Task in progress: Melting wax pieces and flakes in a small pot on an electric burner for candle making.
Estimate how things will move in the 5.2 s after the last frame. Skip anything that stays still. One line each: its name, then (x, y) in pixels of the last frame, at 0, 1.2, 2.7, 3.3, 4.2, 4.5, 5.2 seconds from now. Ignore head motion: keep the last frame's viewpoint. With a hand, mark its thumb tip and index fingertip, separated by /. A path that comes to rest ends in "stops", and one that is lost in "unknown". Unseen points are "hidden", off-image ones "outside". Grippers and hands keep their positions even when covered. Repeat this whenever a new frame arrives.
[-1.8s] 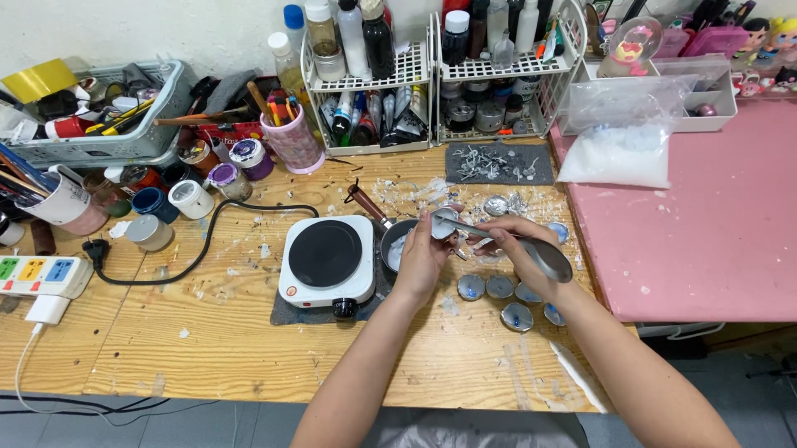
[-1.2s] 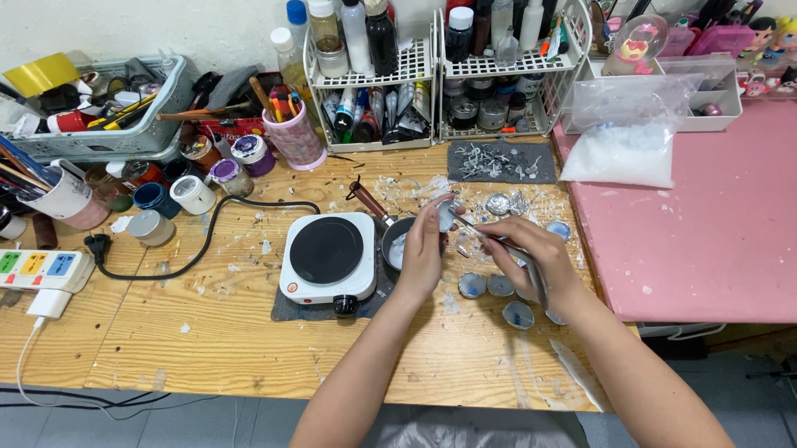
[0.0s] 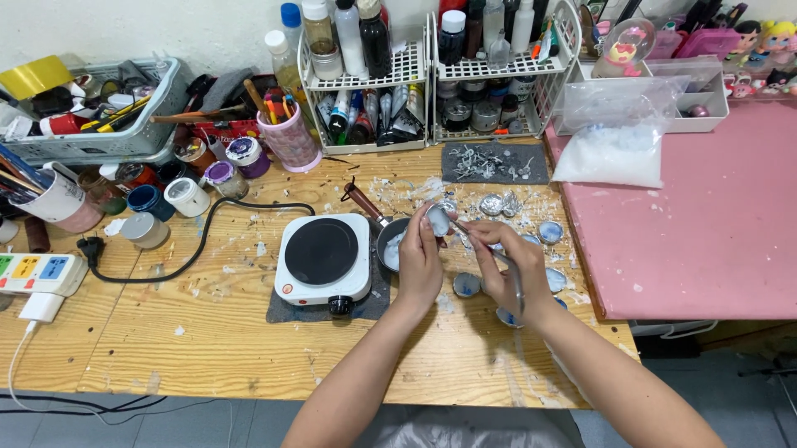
metal spoon: (498, 255) (505, 251) (499, 254) (502, 250) (509, 247) (501, 258) (513, 244)
left hand: (429, 221)/(438, 205) (424, 219)/(436, 204) (430, 215)/(442, 199) (422, 218)/(438, 207) (422, 214)/(444, 220) (426, 220)/(441, 210) (422, 214)/(446, 221)

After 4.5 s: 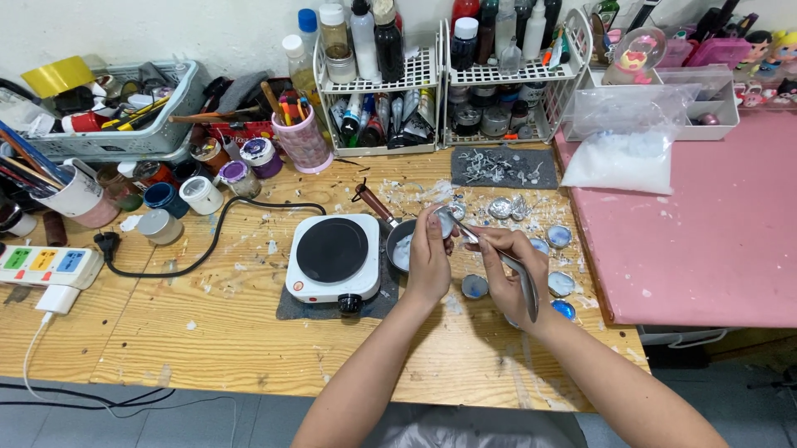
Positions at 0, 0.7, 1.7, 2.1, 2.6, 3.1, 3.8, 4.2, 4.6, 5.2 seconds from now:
metal spoon: (507, 258) (519, 244) (523, 241) (528, 253) (498, 283) (518, 262) (527, 238) (524, 243) stops
left hand: (433, 219)/(448, 210) (430, 214)/(453, 221) (432, 213)/(458, 225) (430, 211)/(470, 220) (425, 218)/(463, 221) (426, 215)/(464, 224) (435, 221)/(460, 237) (431, 216)/(460, 236) (429, 212)/(458, 237) (432, 211)/(464, 247)
right hand: (482, 244)/(486, 245) (491, 235)/(491, 238) (496, 235)/(498, 237) (501, 244)/(502, 240) (475, 261)/(478, 258) (491, 250)/(495, 249) (502, 230)/(504, 236) (499, 236)/(502, 241) stops

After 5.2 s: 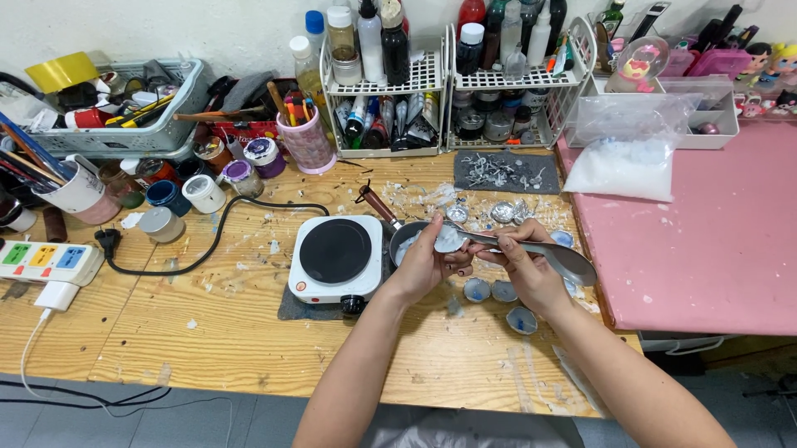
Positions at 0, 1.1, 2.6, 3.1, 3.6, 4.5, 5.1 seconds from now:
metal spoon: (528, 248) (530, 244) (519, 264) (523, 260) (497, 265) (528, 254) (529, 250)
foil tealight cup: (448, 239) (451, 243) (456, 219) (457, 221) (447, 227) (482, 231) (481, 242)
pale wax disc: (448, 239) (451, 243) (456, 219) (457, 221) (447, 226) (483, 230) (481, 242)
left hand: (436, 213)/(468, 250) (444, 217)/(465, 257) (449, 226)/(461, 200) (450, 224)/(461, 204) (442, 239)/(460, 210) (485, 245)/(490, 216) (481, 257)/(478, 232)
right hand: (507, 241)/(509, 241) (512, 239)/(512, 241) (497, 248)/(502, 249) (501, 246)/(503, 246) (501, 257)/(490, 243) (500, 243)/(517, 245) (498, 251)/(518, 248)

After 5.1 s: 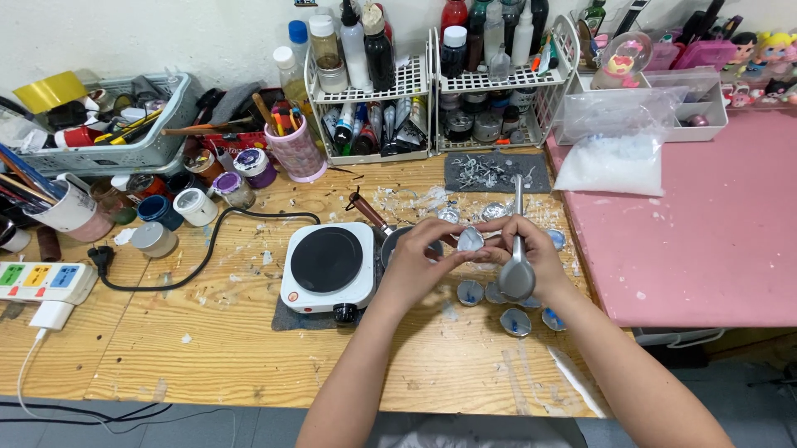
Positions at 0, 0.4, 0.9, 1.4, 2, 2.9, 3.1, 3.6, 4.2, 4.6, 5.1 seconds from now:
metal spoon: (517, 246) (512, 248) (507, 254) (509, 252) (515, 252) (519, 240) (517, 241) (517, 240) (541, 223) (552, 218) (548, 223)
foil tealight cup: (470, 240) (472, 243) (466, 244) (472, 246) (477, 241) (479, 244) (476, 245) (475, 248) (519, 232) (510, 224) (510, 224)
pale wax disc: (470, 240) (467, 244) (464, 243) (467, 245) (467, 234) (412, 248) (420, 252) hidden hidden hidden hidden
tealight cup with blue-stained wax: (470, 292) (470, 292) (470, 292) (470, 292) (470, 292) (470, 292) (470, 292) (470, 292) (470, 292) (470, 289) (472, 263)
left hand: (470, 255)/(465, 231) (470, 258)/(456, 230) (468, 254)/(455, 228) (464, 245)/(457, 232) (467, 243)/(459, 230) (426, 247)/(419, 240) (441, 243)/(432, 233) (461, 243)/(452, 235) (470, 261)/(467, 252) (486, 309)/(471, 261) (474, 280)/(478, 247)
right hand: (487, 249)/(506, 244) (482, 249)/(502, 250) (474, 250)/(497, 253) (479, 247)/(502, 248) (486, 239)/(501, 242) (489, 233)/(508, 238) (488, 236)/(505, 239) (485, 236)/(504, 240) (522, 217)/(538, 222) (527, 207)/(546, 218) (525, 201)/(543, 221)

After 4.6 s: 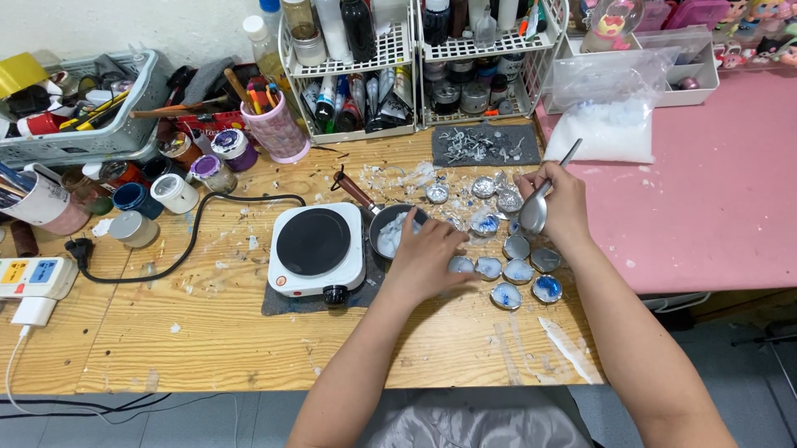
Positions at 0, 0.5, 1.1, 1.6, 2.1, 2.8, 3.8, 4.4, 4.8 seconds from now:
metal spoon: (544, 190) (540, 195) (506, 223) (514, 205) (524, 212) (507, 217) (493, 222) (487, 230) (488, 236)
tealight cup with blue-stained wax: (461, 266) (462, 239) (453, 215) (442, 208) (429, 205) (432, 209) (428, 199) stops
left hand: (478, 285)/(462, 238) (466, 257)/(469, 223) (469, 233)/(458, 197) (456, 221)/(441, 189) (412, 195)/(431, 174) (412, 194)/(447, 195) (418, 198)/(430, 187) (423, 198)/(430, 183) (421, 196)/(434, 182)
right hand: (518, 180)/(538, 191) (516, 173)/(534, 194) (474, 213)/(494, 219) (528, 181)/(488, 199) (500, 205)/(493, 195) (485, 211)/(480, 211) (475, 216)/(465, 203) (469, 224)/(459, 207) (469, 230)/(458, 213)

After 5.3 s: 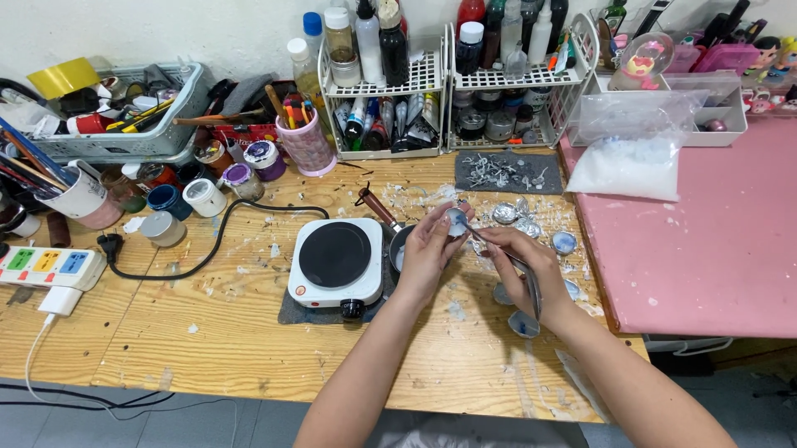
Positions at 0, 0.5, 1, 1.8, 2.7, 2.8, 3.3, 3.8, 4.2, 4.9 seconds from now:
metal spoon: (513, 260) (513, 251) (514, 262) (515, 257) (530, 251) (528, 249) (521, 256) (516, 260) (514, 251) (519, 250)
left hand: (444, 216)/(454, 203) (446, 218)/(458, 205) (457, 224)/(464, 212) (456, 228)/(464, 211) (456, 221)/(472, 208) (449, 218)/(465, 203) (459, 220)/(462, 202) (444, 220)/(464, 216) (437, 220)/(455, 227) (434, 217)/(459, 238)
right hand: (493, 249)/(482, 233) (492, 246)/(486, 233) (489, 254)/(484, 238) (489, 243)/(484, 237) (500, 239)/(498, 232) (500, 241)/(498, 236) (500, 245)/(499, 235) (492, 249)/(492, 243) stops

